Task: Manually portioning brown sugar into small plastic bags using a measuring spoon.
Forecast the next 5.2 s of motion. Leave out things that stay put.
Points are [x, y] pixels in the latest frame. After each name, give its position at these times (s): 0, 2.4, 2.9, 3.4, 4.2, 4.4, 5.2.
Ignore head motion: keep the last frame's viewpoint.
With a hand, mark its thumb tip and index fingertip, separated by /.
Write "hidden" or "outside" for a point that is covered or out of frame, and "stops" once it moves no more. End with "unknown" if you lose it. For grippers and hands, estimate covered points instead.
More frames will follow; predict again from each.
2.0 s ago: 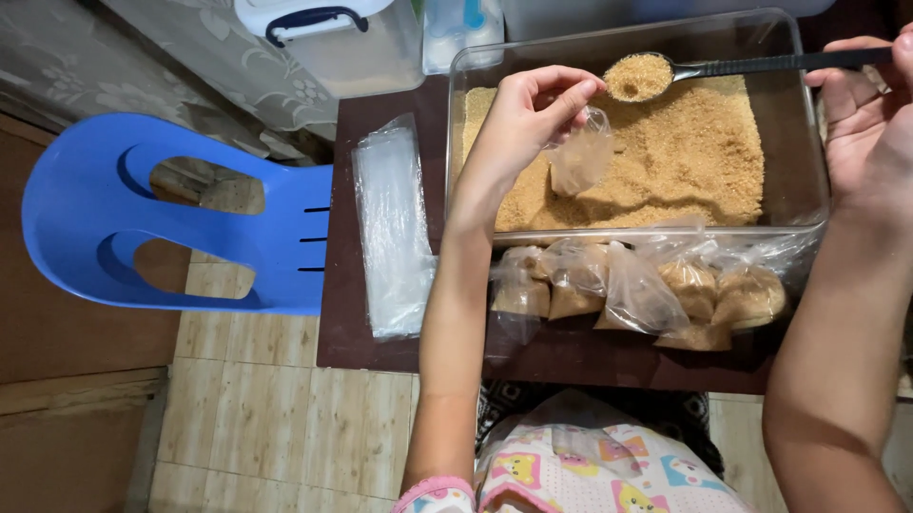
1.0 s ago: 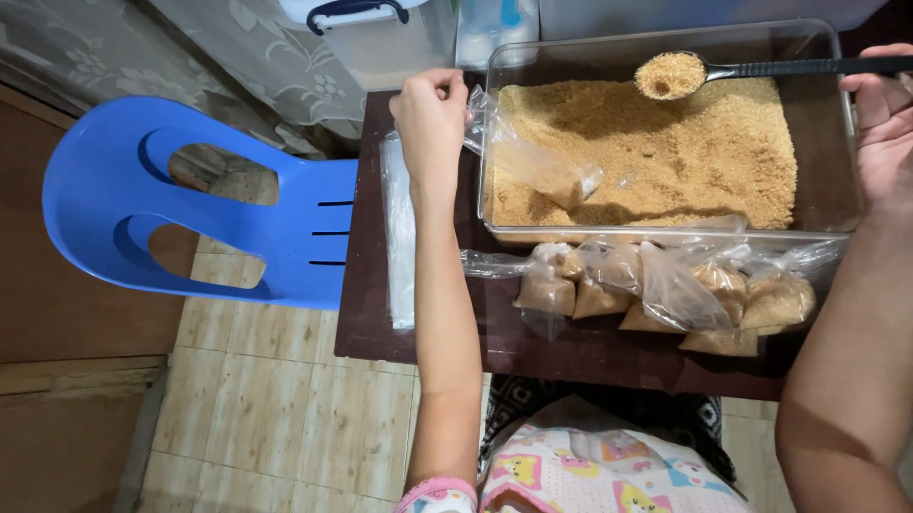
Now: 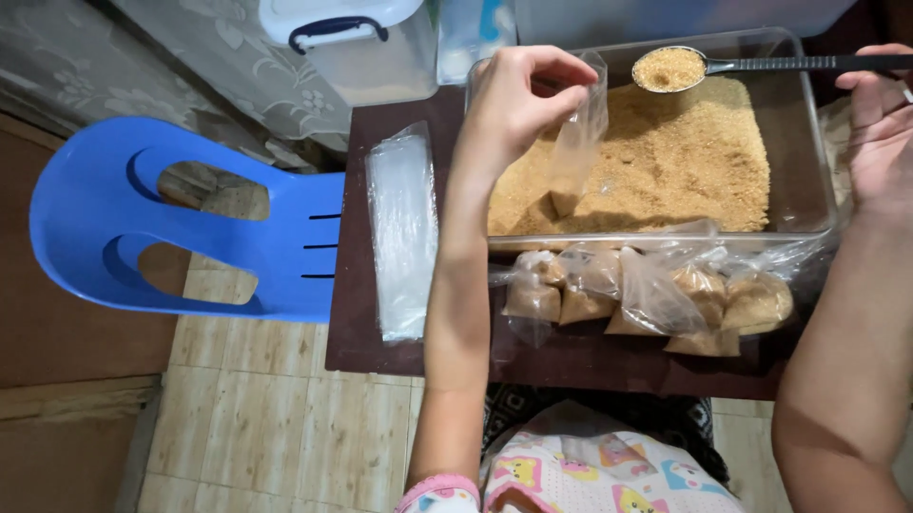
black measuring spoon: [773, 64] hidden hidden hidden [791, 41] [784, 32] [751, 30]
small plastic bag of brown sugar: [576, 143] hidden [633, 101] [638, 124] [615, 135] [620, 129] [606, 121]
left hand: [584, 92]/[599, 84] [649, 109]/[666, 59] [643, 98]/[668, 48] [638, 89]/[665, 54] [643, 84]/[662, 52] [645, 77]/[666, 45] [609, 58]/[631, 33]

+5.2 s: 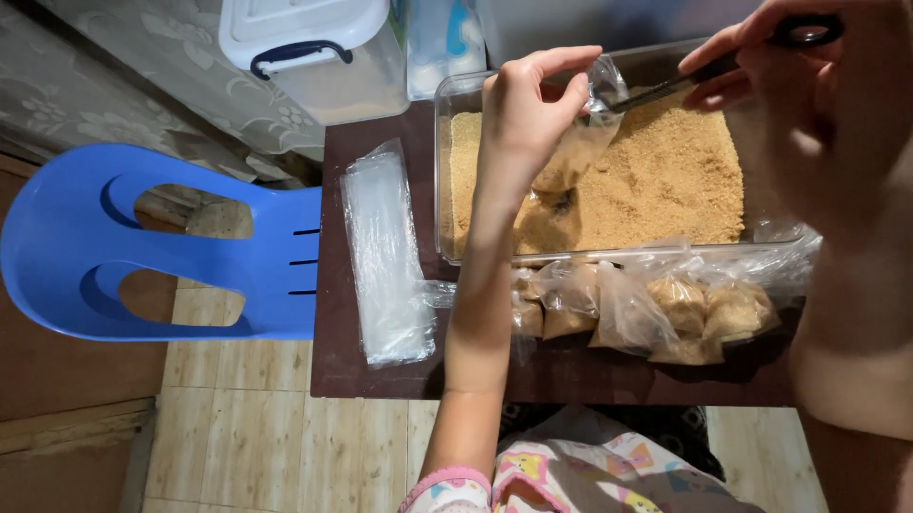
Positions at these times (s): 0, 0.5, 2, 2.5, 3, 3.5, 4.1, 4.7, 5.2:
black measuring spoon: [708, 71] [729, 42] [681, 207] stops
small plastic bag of brown sugar: [579, 140] [571, 147] [628, 98] [658, 82] [649, 108] [611, 68] [613, 72] [631, 88] [600, 82]
left hand: [577, 78]/[598, 51] [542, 86]/[571, 69] [634, 60]/[642, 25] [604, 88]/[608, 64] [652, 147]/[656, 76] [610, 54]/[625, 42] [627, 71]/[634, 70] [598, 50]/outside [618, 65]/[635, 68]
right hand: [759, 32]/[760, 28] [871, 11]/outside [647, 78]/[658, 117] [713, 22]/[680, 59] [704, 46]/[677, 50] [633, 126]/[633, 118] [631, 127]/[616, 120] [656, 71]/[634, 112] [639, 111]/[616, 103]

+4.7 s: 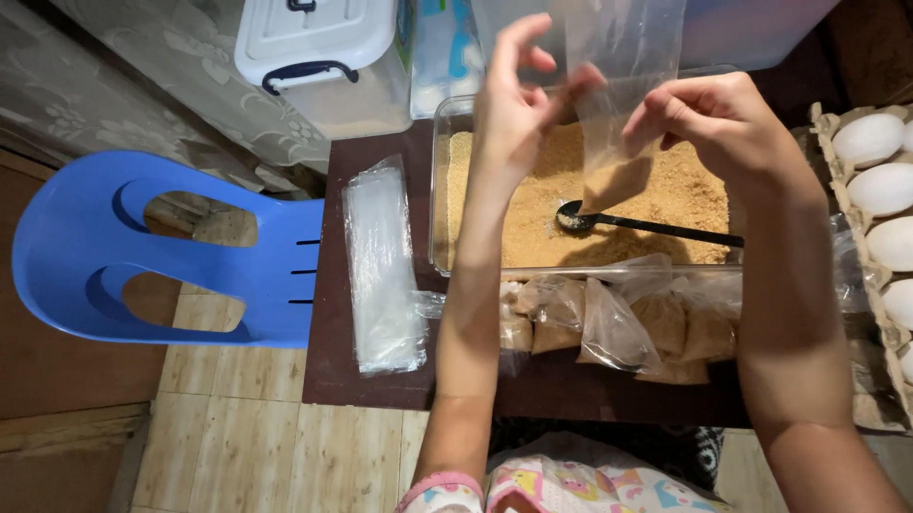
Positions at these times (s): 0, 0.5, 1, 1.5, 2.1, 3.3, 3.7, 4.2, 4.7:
small plastic bag of brown sugar: [621, 114] [590, 107] [589, 113] [612, 142] [601, 128] [598, 138] [587, 128] [600, 129] [618, 157]
left hand: [587, 78]/[557, 28] [607, 93]/[624, 95] [610, 80]/[601, 102] [628, 134]/[627, 95] [617, 96]/[610, 87] [617, 98]/[610, 98] [615, 90]/[569, 112] [637, 105]/[617, 95] [631, 101]/[630, 74]
right hand: [644, 99]/[624, 136] [627, 135]/[606, 127] [591, 148]/[618, 110] [624, 119]/[627, 81] [620, 130]/[608, 108] [639, 117]/[634, 98] [609, 134]/[626, 121] [607, 128]/[613, 110] [644, 136]/[629, 86]

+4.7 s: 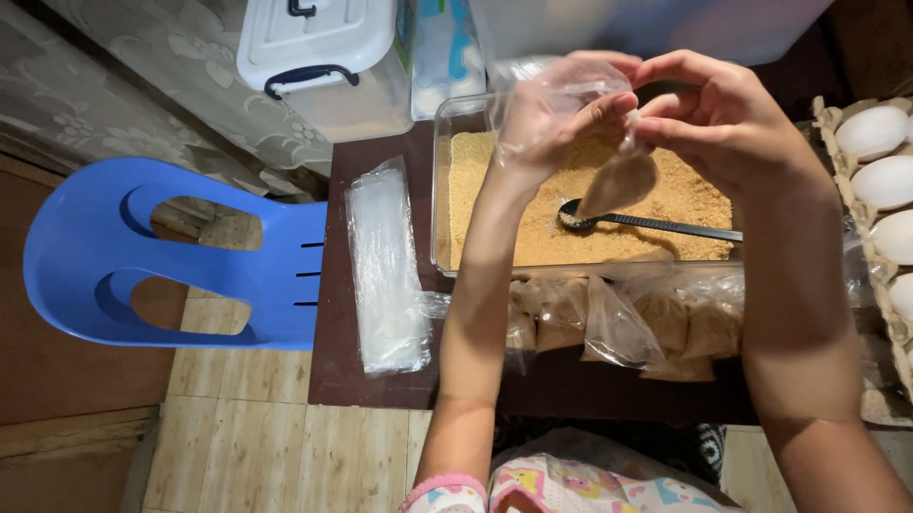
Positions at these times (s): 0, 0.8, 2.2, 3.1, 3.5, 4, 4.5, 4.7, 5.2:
small plastic bag of brown sugar: [619, 154] [631, 125] [633, 94] [630, 139] [664, 151] [697, 111] [651, 66] [616, 111] [664, 137]
left hand: [630, 98]/[630, 71] [636, 111]/[645, 80] [620, 75]/[625, 61] [640, 116]/[654, 109] [665, 103]/[677, 79] [636, 62]/[639, 38] [608, 58]/[605, 37] [612, 69]/[609, 51] [660, 122]/[656, 104]
right hand: [645, 133]/[629, 83] [625, 80]/[673, 73] [617, 98]/[645, 58] [666, 92]/[675, 79] [666, 90]/[661, 99] [685, 85]/[626, 76] [634, 108]/[602, 115] [650, 101]/[637, 119] [706, 70]/[702, 94]

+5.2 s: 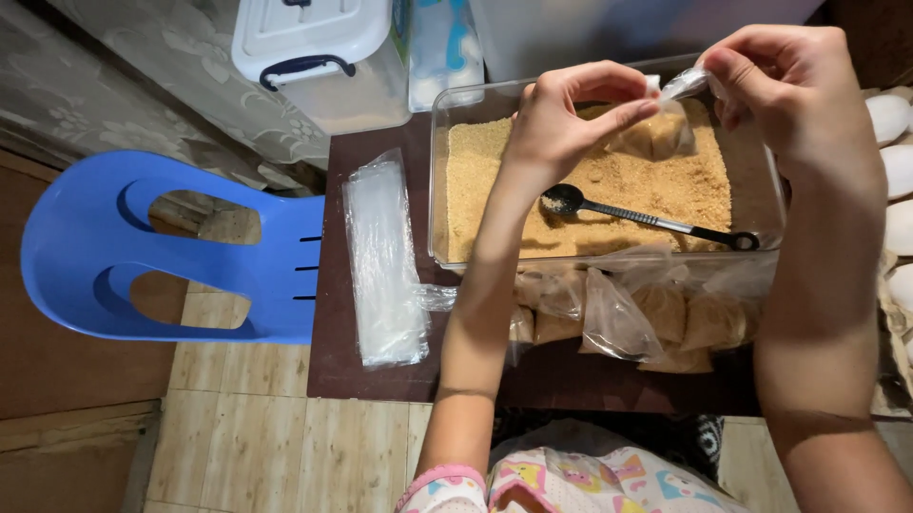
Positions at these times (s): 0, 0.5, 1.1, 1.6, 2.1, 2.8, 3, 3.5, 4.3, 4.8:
small plastic bag of brown sugar: [659, 125] [654, 134] [654, 142] [650, 143] [644, 140] [616, 139] [617, 145] [654, 143] stops
left hand: [655, 109]/[652, 91] [657, 117]/[649, 102] [654, 123]/[650, 104] [651, 114]/[647, 102] [643, 98]/[638, 87] [637, 99]/[627, 80] [636, 105]/[627, 84] [636, 112]/[646, 84] [628, 111]/[645, 89] [640, 114]/[655, 88]
right hand: [702, 56]/[697, 81] [696, 58]/[692, 73] [716, 41]/[688, 54] [656, 96]/[649, 84] [652, 101]/[648, 89] [632, 88]/[649, 68] [635, 86]/[641, 80] [654, 87]/[661, 68] [661, 85]/[651, 69] [672, 80]/[666, 66]

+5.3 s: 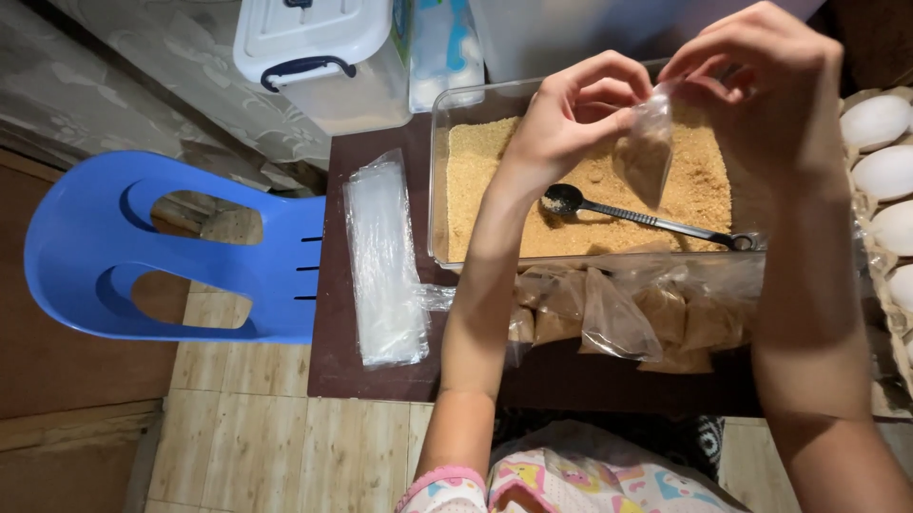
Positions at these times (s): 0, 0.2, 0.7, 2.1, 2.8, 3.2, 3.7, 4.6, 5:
small plastic bag of brown sugar: [646, 151] [663, 151] [656, 158] [653, 177] [657, 141] [714, 217] [762, 344] [771, 364] [771, 364]
left hand: [644, 122]/[651, 99] [647, 134]/[662, 110] [675, 136]/[653, 121] [675, 166]/[677, 161] [662, 109]/[669, 95] [705, 221]/[701, 154] [740, 352]/[741, 319] [763, 322]/[761, 307] [681, 237]/[671, 182]
right hand: [658, 86]/[667, 74] [705, 52]/[696, 53] [678, 58]/[666, 71] [741, 11]/[715, 46] [668, 157]/[663, 106] [734, 225]/[731, 185] [786, 350]/[772, 313] [799, 319]/[794, 279] [693, 227]/[685, 191]

